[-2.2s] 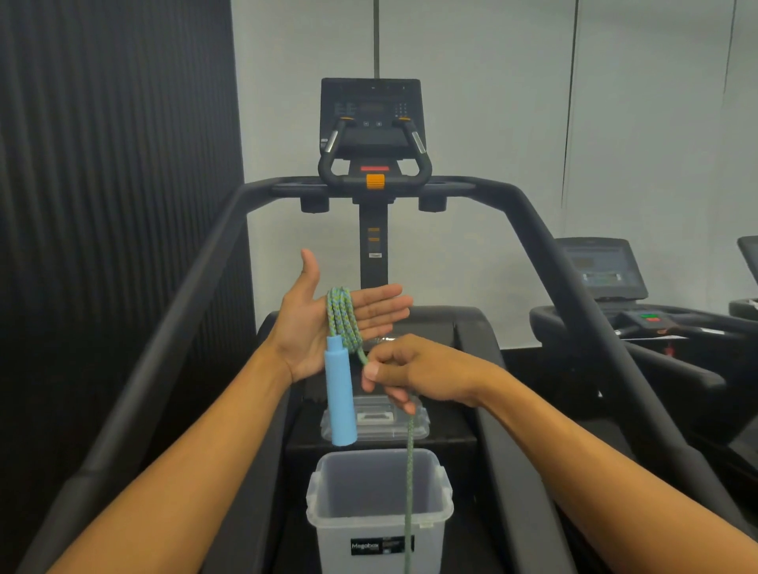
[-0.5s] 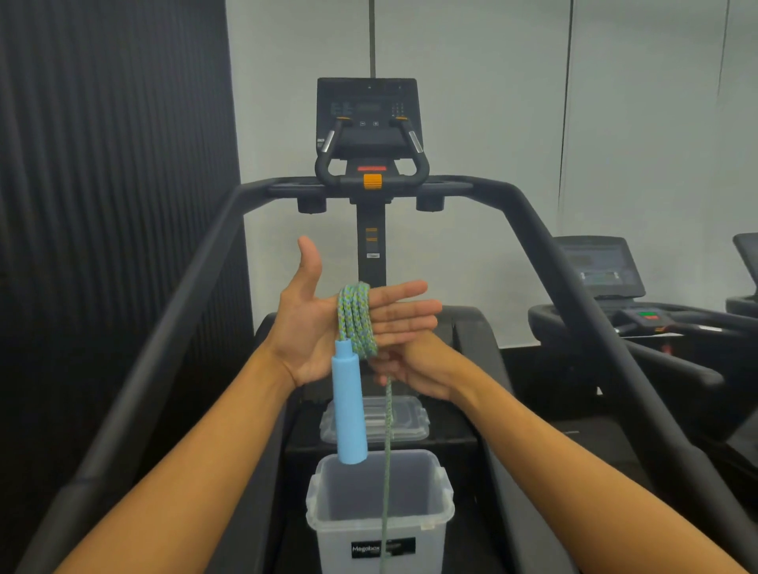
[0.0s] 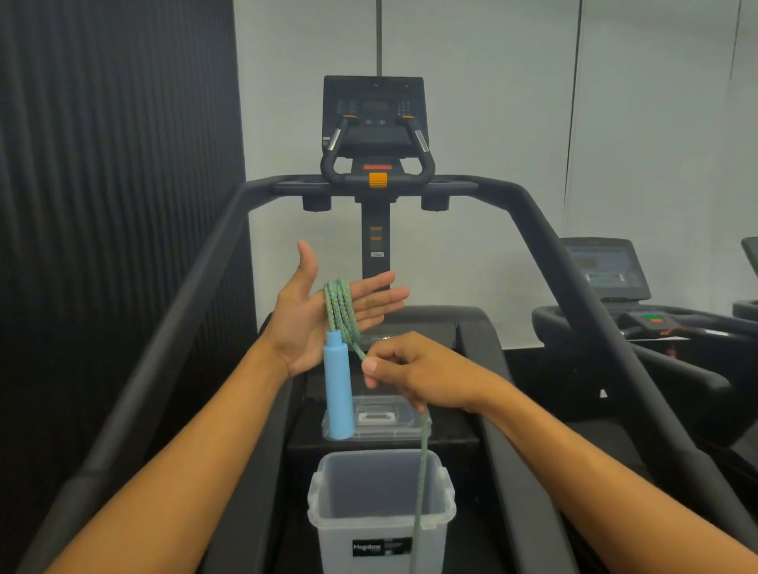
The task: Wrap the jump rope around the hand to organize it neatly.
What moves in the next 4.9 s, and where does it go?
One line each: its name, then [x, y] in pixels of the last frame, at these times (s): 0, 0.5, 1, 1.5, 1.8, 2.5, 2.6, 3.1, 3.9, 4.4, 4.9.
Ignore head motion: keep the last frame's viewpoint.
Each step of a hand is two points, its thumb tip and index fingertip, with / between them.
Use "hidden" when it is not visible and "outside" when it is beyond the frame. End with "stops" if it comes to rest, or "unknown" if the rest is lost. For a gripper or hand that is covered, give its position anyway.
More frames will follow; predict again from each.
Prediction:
green jump rope with blue handles: [340, 322] [350, 358] [354, 337] [347, 325] [336, 321] [356, 363] [358, 362] [354, 326] [341, 336] [364, 356] [364, 346]
left hand: [310, 248]/[396, 286] [332, 276]/[414, 339] [327, 243]/[429, 321] [315, 241]/[412, 285] [306, 242]/[394, 283] [341, 285]/[424, 339] [343, 281]/[432, 341] [323, 243]/[428, 287] [327, 265]/[400, 306] [355, 288]/[427, 336] [354, 271]/[437, 321]
right hand: [362, 361]/[373, 388] [350, 297]/[365, 313] [373, 292]/[378, 305] [356, 360]/[358, 382] [347, 380]/[356, 402] [364, 276]/[374, 291] [369, 280]/[377, 295] [386, 343]/[370, 347] [346, 354]/[356, 380] [374, 271]/[382, 293] [398, 327]/[384, 339]

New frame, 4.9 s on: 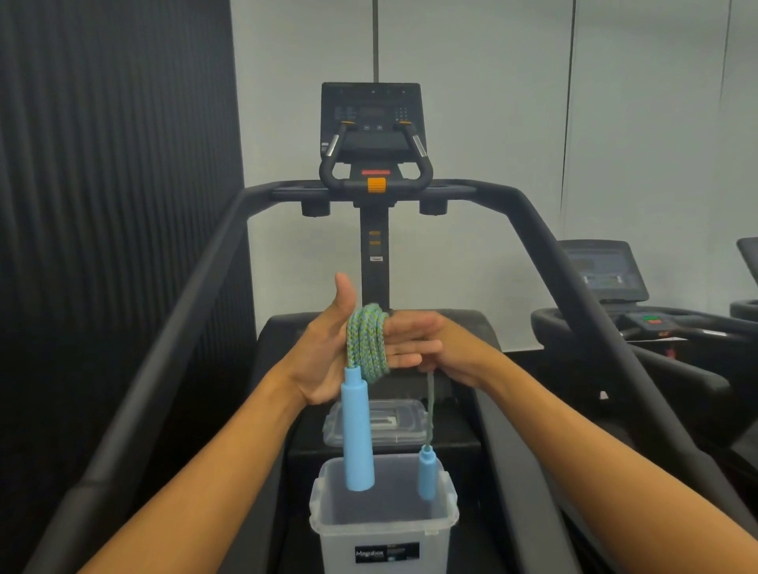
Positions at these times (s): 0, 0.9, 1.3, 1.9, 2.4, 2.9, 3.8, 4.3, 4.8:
green jump rope with blue handles: [366, 352] [346, 344] [364, 365] [371, 355] [365, 349] [358, 348] [365, 346] [371, 345] [377, 338]
left hand: [356, 277]/[439, 325] [336, 277]/[393, 310] [353, 305]/[409, 333] [405, 328]/[425, 337] [393, 300]/[395, 335] [389, 317]/[374, 348] [384, 317]/[384, 346] [373, 311]/[382, 318] [372, 321]/[384, 315]
right hand: [399, 331]/[386, 344] [358, 370]/[368, 391] [355, 311]/[371, 323] [380, 306]/[390, 327] [387, 317]/[360, 343] [378, 314]/[366, 346] [381, 320]/[387, 338] [377, 318]/[374, 323] [388, 310]/[375, 319]

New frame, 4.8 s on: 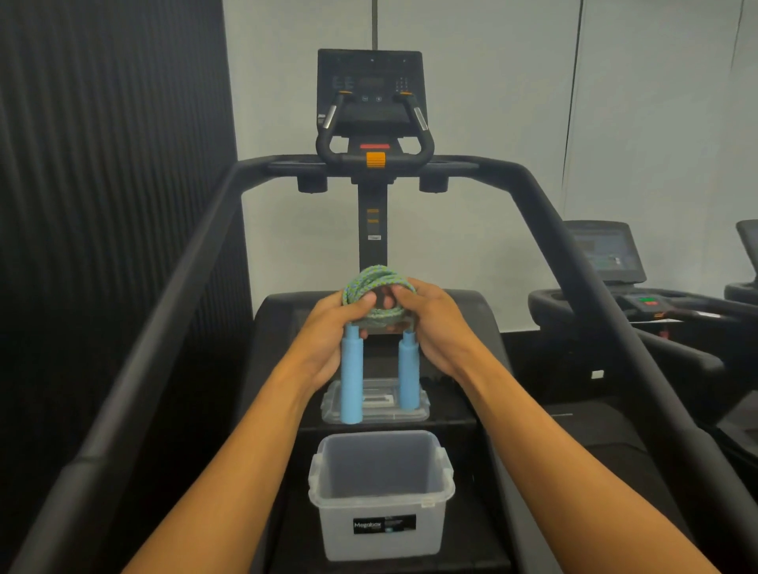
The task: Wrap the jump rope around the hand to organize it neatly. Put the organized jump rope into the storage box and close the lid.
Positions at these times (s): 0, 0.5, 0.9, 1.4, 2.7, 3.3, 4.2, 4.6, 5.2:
green jump rope with blue handles: [379, 315] [369, 325] [349, 349] [359, 369] [380, 497] [380, 480] stops
left hand: [374, 298]/[386, 292] [362, 292]/[371, 303] [347, 323]/[354, 327] [358, 357]/[361, 363] [375, 502]/[366, 515] [370, 486]/[361, 488] [367, 364]/[357, 350] [357, 383]/[348, 369] [346, 399]/[331, 391]
right hand: [391, 287]/[377, 296] [376, 313]/[368, 303] [370, 332]/[385, 331] [375, 363]/[385, 362] [387, 498]/[386, 493] [391, 477]/[395, 478] [399, 362]/[407, 340] [395, 383]/[404, 364] [416, 394]/[425, 393]

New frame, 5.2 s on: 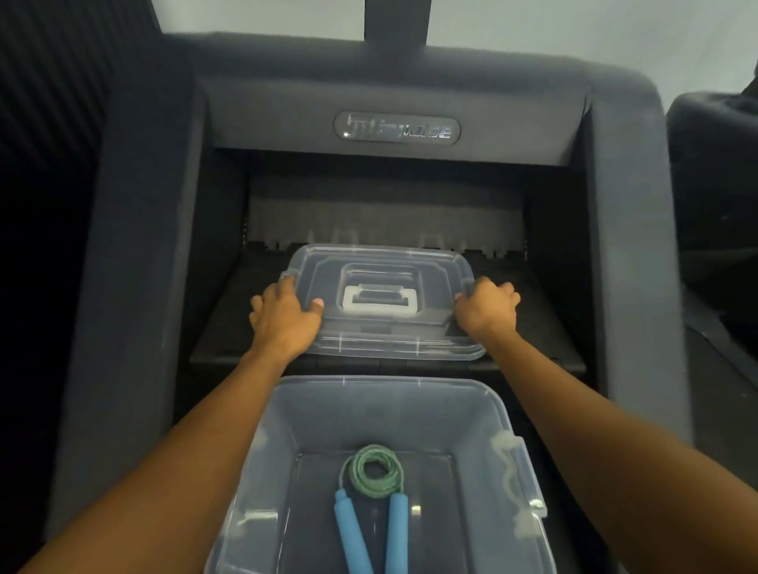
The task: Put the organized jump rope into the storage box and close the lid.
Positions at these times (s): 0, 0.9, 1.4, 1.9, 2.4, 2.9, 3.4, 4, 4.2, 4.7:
clear plastic lid with white handle: [379, 301] [377, 487] [382, 494] [379, 495] [376, 498] [372, 504] [374, 490] [382, 496] stops
left hand: [319, 299]/[290, 275] [301, 512]/[261, 442] [307, 525]/[275, 456] [398, 521]/[394, 441] [452, 536]/[429, 438] [457, 541]/[430, 439] [392, 488]/[389, 430] [250, 486]/[228, 436] [262, 488]/[216, 442] [252, 483]/[237, 435]
right hand: [463, 294]/[478, 290] [506, 447]/[515, 416] [502, 477]/[514, 448] [502, 472]/[531, 423] [503, 485]/[524, 478] [516, 478]/[525, 464] [515, 477]/[525, 472] [513, 485]/[525, 480] [513, 490]/[529, 475] [513, 487]/[528, 473]

